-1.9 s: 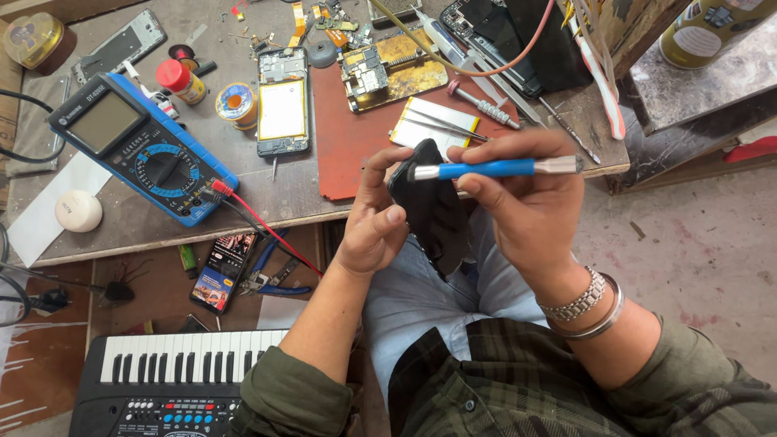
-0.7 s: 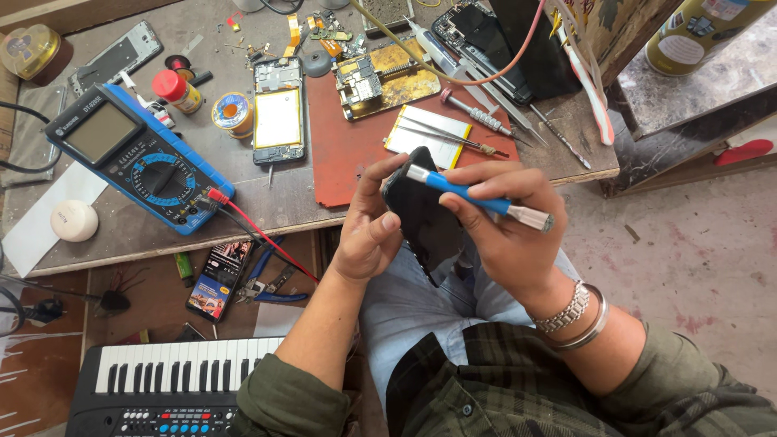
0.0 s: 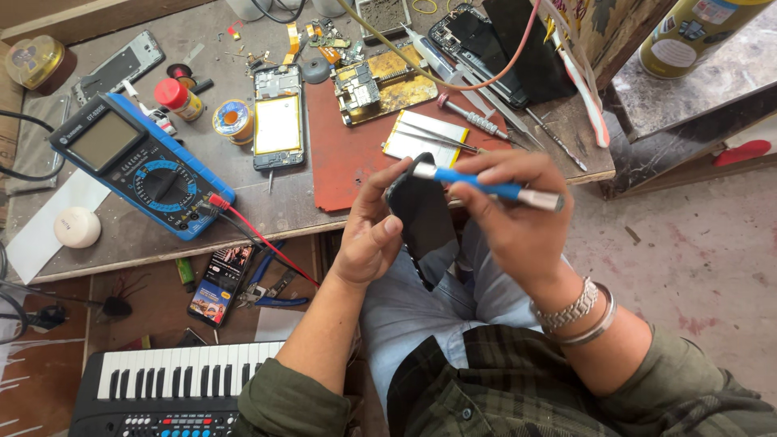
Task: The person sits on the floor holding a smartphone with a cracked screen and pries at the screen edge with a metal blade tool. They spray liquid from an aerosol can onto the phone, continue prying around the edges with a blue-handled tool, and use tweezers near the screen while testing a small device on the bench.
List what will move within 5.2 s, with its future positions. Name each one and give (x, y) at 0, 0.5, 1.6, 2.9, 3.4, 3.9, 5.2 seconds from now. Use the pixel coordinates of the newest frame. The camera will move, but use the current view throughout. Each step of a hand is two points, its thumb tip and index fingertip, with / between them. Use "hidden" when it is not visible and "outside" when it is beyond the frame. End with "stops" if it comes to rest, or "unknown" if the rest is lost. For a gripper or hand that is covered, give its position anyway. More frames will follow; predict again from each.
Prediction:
black smartphone with cracked screen: (422, 220) (422, 222) (419, 216) (420, 191) (417, 197) (417, 200) (422, 203)
blue-handled pry tool: (488, 187) (523, 159) (518, 161) (463, 175) (467, 175) (479, 163) (468, 173)
left hand: (396, 224)/(406, 164) (389, 219)/(403, 160) (381, 215)/(393, 154) (403, 214)/(398, 160) (400, 215)/(399, 161) (394, 212)/(398, 157) (392, 211)/(393, 159)
right hand: (460, 193)/(489, 176) (488, 160)/(519, 156) (502, 179)/(489, 138) (442, 184)/(445, 162) (445, 184)/(445, 164) (455, 171)/(462, 157) (448, 177)/(447, 162)

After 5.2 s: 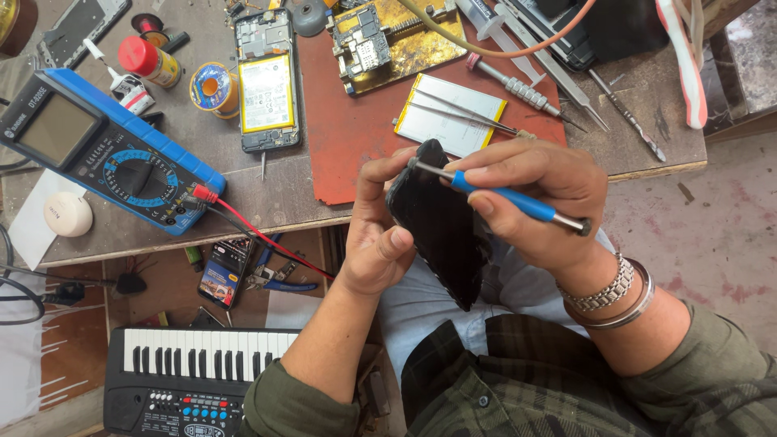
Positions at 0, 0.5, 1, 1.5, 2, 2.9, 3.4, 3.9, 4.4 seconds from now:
blue-handled pry tool: (501, 195) (506, 184) (504, 200) (499, 206) (524, 174) (493, 216) (486, 227) (500, 220) (504, 219)
right hand: (474, 198)/(474, 178) (488, 181)/(483, 174) (481, 201)/(491, 178) (466, 205)/(475, 186) (514, 166)/(509, 168) (464, 217)/(479, 198) (466, 216)/(481, 199) (475, 215)/(487, 198) (476, 217)/(488, 199)

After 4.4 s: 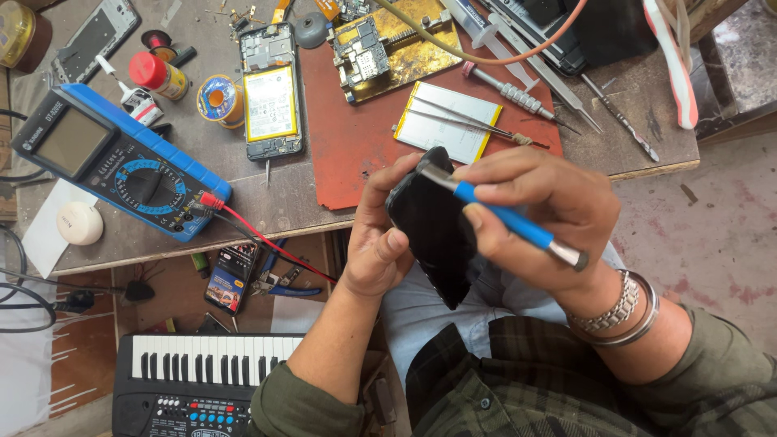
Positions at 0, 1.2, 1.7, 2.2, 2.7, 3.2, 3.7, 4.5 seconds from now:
black smartphone with cracked screen: (433, 227) (433, 227) (431, 229) (432, 229) (432, 229) (435, 230) (409, 238) (422, 250)
blue-handled pry tool: (501, 215) (498, 228) (489, 229) (499, 222) (492, 233) (491, 232) (579, 224) (500, 244)
left hand: (398, 243)/(410, 164) (397, 241)/(409, 164) (398, 242)/(408, 165) (398, 246)/(409, 168) (398, 246)/(409, 167) (400, 242)/(408, 166) (351, 224)/(383, 131) (384, 264)/(411, 152)
right hand: (474, 214)/(485, 196) (469, 227)/(480, 207) (466, 222)/(478, 205) (467, 223)/(479, 204) (467, 226)/(477, 209) (472, 231)/(481, 214) (553, 225)/(554, 209) (492, 246)/(488, 214)

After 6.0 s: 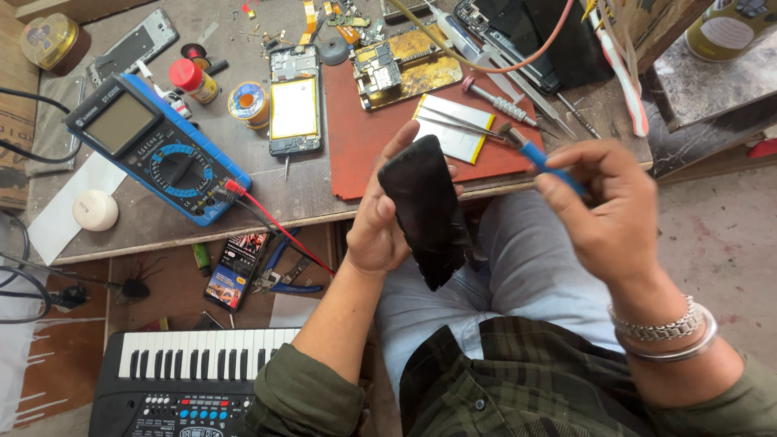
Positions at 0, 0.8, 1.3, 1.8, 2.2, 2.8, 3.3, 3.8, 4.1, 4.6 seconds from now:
blue-handled pry tool: (554, 172) (628, 124) (582, 55) (602, 61) stops
long metal tweezers: (532, 92) (532, 92) (532, 92) (532, 92) (532, 92) (532, 92) (532, 92) (540, 106) (548, 118) (585, 129)
left hand: (388, 206)/(413, 124) (378, 199)/(408, 125) (382, 201)/(409, 125) (384, 201)/(410, 124) (385, 201)/(408, 124) (404, 223)/(410, 129) (402, 219)/(413, 131) (389, 207)/(410, 130) (387, 206)/(411, 129) (377, 198)/(407, 124)
right hand: (543, 181)/(553, 162) (630, 140)/(635, 125) (574, 111)/(578, 74) (587, 136)/(596, 128) (580, 154)/(588, 158) (562, 155)/(564, 142) (568, 135)/(558, 113) (583, 147)/(576, 117) (596, 171)/(591, 125) (620, 193)/(610, 133)

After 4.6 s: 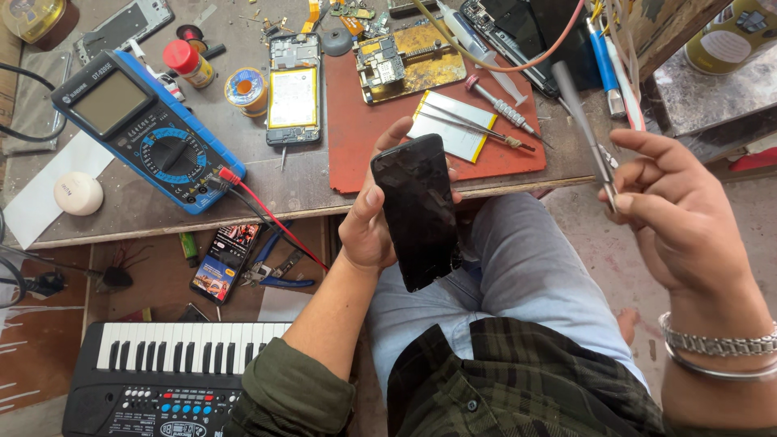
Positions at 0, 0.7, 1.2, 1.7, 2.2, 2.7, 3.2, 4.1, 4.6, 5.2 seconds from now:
black smartphone with cracked screen: (416, 211) (413, 208) (416, 207) (421, 209) (420, 209) (415, 207) (413, 207) (411, 206) (419, 204) (485, 129)
long metal tweezers: (586, 134) (626, 179) (570, 130) (556, 132) (558, 130) (555, 133) (545, 168) (542, 224) (538, 220) (627, 168)
left hand: (378, 192)/(410, 119) (373, 180)/(410, 119) (375, 170)/(419, 125) (386, 182)/(428, 135) (386, 183)/(429, 138) (380, 180)/(420, 135) (371, 172)/(412, 128) (365, 169)/(408, 121) (371, 166)/(408, 121) (357, 170)/(331, 118)
right hand: (618, 199)/(612, 139) (522, 182)/(526, 177) (496, 131)/(507, 122) (478, 149)/(497, 136) (479, 150)/(495, 136) (478, 157)/(494, 141) (466, 167)/(478, 160) (467, 200)/(478, 193) (474, 218)/(487, 203) (506, 169)/(547, 147)

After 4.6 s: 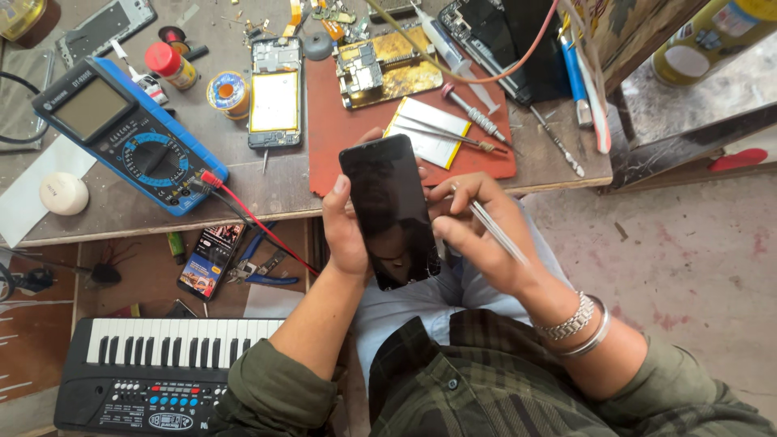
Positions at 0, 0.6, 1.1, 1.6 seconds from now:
black smartphone with cracked screen: (390, 211) (454, 140) (460, 135) (455, 140)
long metal tweezers: (495, 231) (570, 189) (569, 179) (565, 183)
left hand: (342, 177)/(381, 131) (326, 182)/(303, 131) (232, 284)/(166, 247) (215, 268)/(176, 233)
right hand: (443, 224)/(455, 210) (473, 178)/(510, 159) (481, 165)/(517, 155) (478, 168)/(513, 158)

